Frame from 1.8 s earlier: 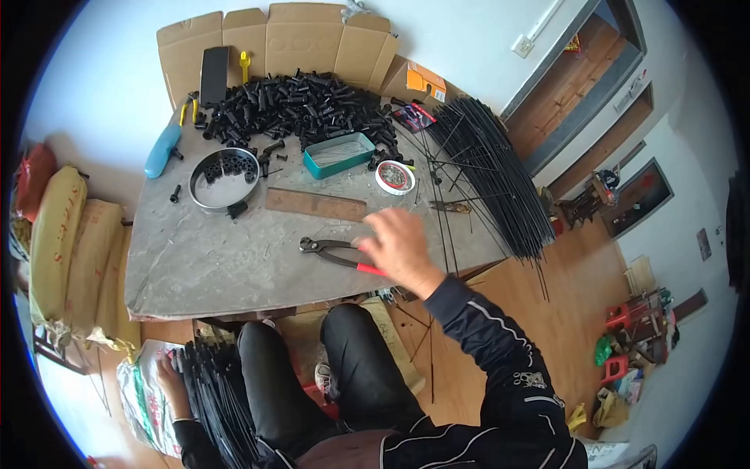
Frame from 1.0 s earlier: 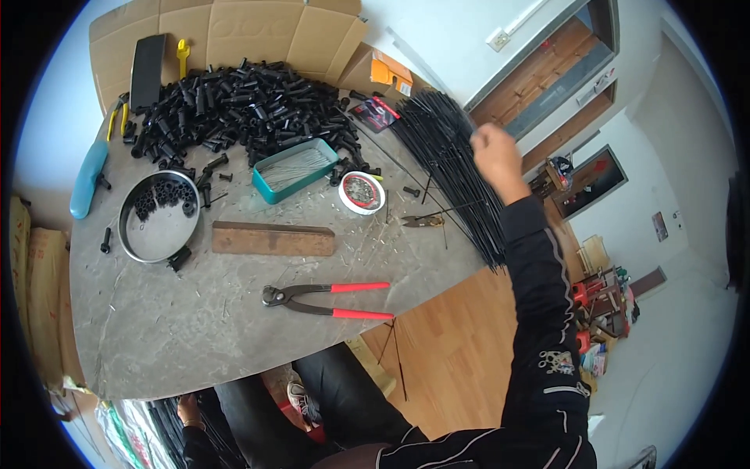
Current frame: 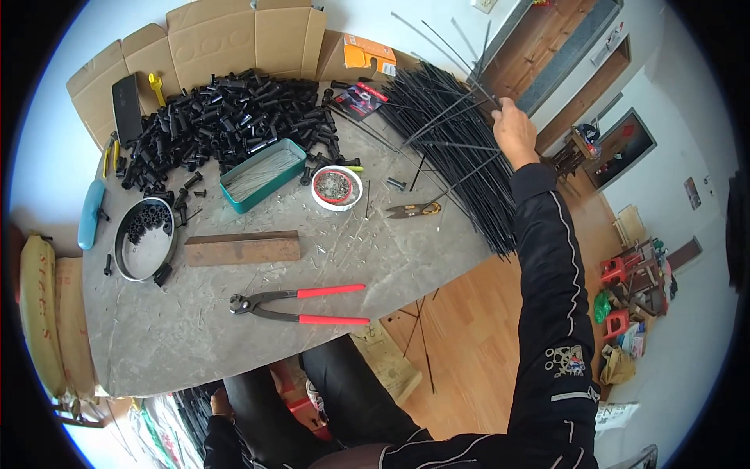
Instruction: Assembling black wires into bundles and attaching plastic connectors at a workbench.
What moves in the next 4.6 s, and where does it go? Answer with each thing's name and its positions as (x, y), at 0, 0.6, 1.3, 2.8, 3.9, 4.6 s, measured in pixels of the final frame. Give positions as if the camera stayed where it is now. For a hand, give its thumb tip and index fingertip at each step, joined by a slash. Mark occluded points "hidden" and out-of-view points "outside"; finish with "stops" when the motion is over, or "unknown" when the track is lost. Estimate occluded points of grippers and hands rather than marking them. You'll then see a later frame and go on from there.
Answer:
bundle of black umbrella ribs: (487, 103) (506, 100) (484, 30) (372, 442) (345, 355) (285, 388)
left hand: (229, 403)/(226, 393) (222, 398)/(230, 401) (322, 439)/(338, 411) (332, 324)/(368, 327) (343, 267)/(381, 259) (277, 259)/(317, 247)
right hand: (496, 112)/(503, 109) (517, 118)/(524, 120) (499, 56)/(516, 55) (532, 56)/(480, 57) (358, 314)/(343, 295) (508, 215)/(482, 232)

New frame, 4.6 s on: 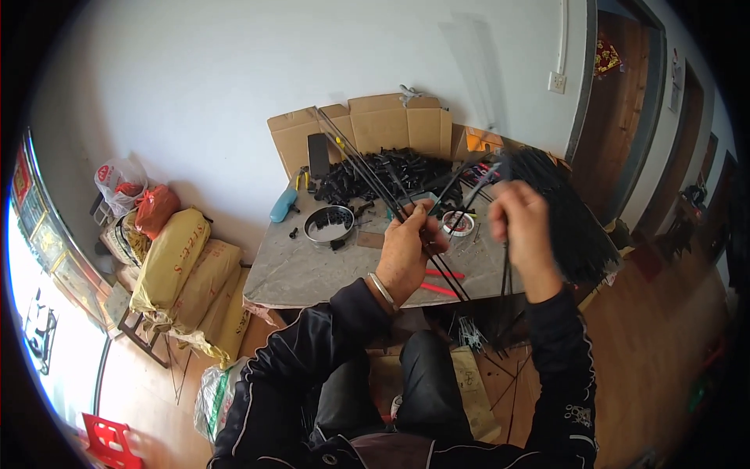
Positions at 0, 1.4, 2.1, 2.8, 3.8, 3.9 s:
bundle of black umbrella ribs: (410, 220) (387, 220) (382, 234) (385, 277) (377, 258) (374, 257)
red-handled pincers: (431, 279) (422, 276) (468, 261) stops
left hand: (418, 202)/(433, 205) (398, 213)/(412, 208) (392, 264)/(411, 260) (393, 312)/(405, 309) (365, 285)/(370, 231) (368, 275)/(374, 227)
right hand: (502, 186)/(496, 197) (426, 290)/(430, 272) (390, 267)/(385, 236) (401, 254)/(385, 226) (370, 268)/(362, 267) (371, 270)/(363, 267)

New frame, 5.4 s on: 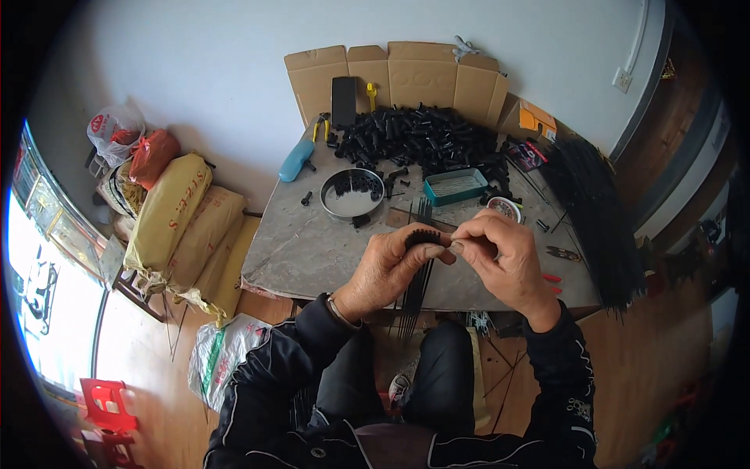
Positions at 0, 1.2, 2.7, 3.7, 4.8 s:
bundle of black umbrella ribs: (420, 260) (429, 269) (426, 279) (425, 282) (430, 278)
left hand: (439, 248)/(446, 240) (456, 258)/(460, 249) (450, 295)/(456, 252) (456, 302)/(457, 267) (438, 313)/(435, 254)
right hand: (463, 241)/(463, 236) (471, 242)/(477, 236) (446, 270)/(469, 253) (443, 273)/(476, 257) (496, 150)/(490, 151)

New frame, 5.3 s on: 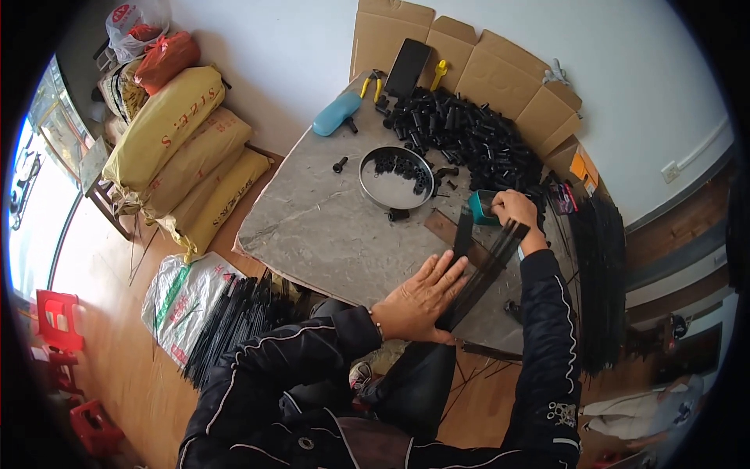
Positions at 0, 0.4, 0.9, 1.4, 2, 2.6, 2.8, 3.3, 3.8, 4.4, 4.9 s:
bundle of black umbrella ribs: (459, 293) (452, 306) hidden hidden hidden hidden hidden (456, 312) hidden hidden (457, 317)
thin metal wire pin: hidden hidden hidden hidden hidden hidden hidden (563, 302) hidden hidden (545, 315)
thin metal wire pin: hidden (493, 224) (489, 249) (491, 250) (491, 246) (491, 247) (491, 247) (488, 237) (488, 234) (487, 230) (500, 203)
left hand: (455, 343)/(463, 278) (447, 354)/(466, 293) unknown
right hand: (496, 208)/(499, 206) (507, 227)/(507, 223) (502, 255)/(500, 247) (504, 255)/(501, 247) (503, 255)/(501, 246) (503, 255)/(501, 246) (502, 255)/(501, 247) (500, 242)/(500, 237) (500, 240)/(501, 236) (498, 235)/(496, 224) (506, 206)/(505, 203)

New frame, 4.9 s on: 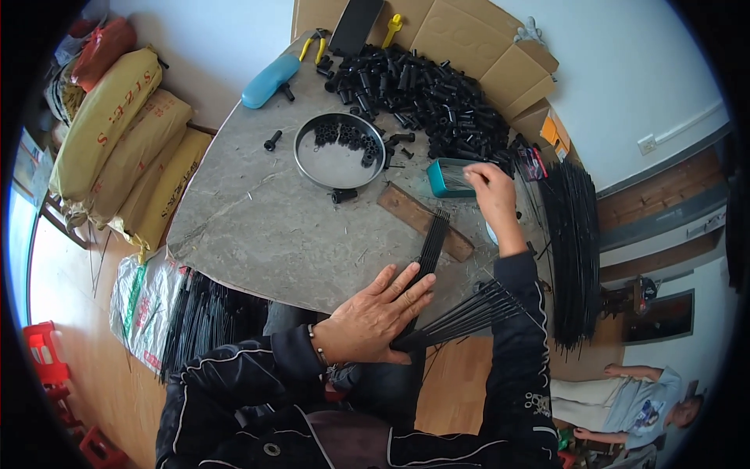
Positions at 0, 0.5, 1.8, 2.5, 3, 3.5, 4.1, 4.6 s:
bundle of black umbrella ribs: (420, 307) hidden hidden hidden (417, 312) (414, 305) (410, 295) (381, 357)
thin metal wire pin: (519, 303) hidden hidden hidden (530, 313) hidden hidden hidden
thin metal wire pin: (462, 172) (465, 180) (458, 233) (459, 228) (452, 223) (446, 217) hidden hidden
right hand: (470, 176)/(468, 172) (483, 183)/(484, 183) (476, 238)/(474, 231) (475, 229)/(472, 222) (466, 226)/(465, 220) (456, 214)/(455, 208) (414, 276)/(406, 256) (360, 395)/(348, 379)

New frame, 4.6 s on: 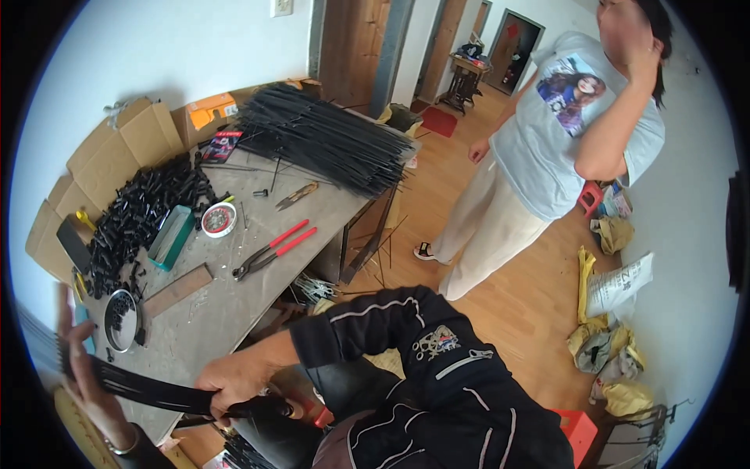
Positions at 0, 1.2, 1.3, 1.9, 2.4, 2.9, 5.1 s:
bundle of black umbrella ribs: (164, 394) (209, 338) (220, 347) (252, 400) (271, 393) (296, 409) (322, 369)
left hand: (71, 343)/(78, 316) (217, 345)/(229, 349) (226, 351)/(238, 350) (241, 402)/(246, 392) (242, 374)/(285, 365) (265, 381)/(259, 362) (118, 277)/(123, 269)
right hand: (223, 420)/(219, 417) (292, 418)/(291, 411) (291, 409)/(290, 403) (338, 429)/(334, 427) (240, 341)/(190, 339) (276, 353)/(268, 329) (276, 366)/(271, 371)

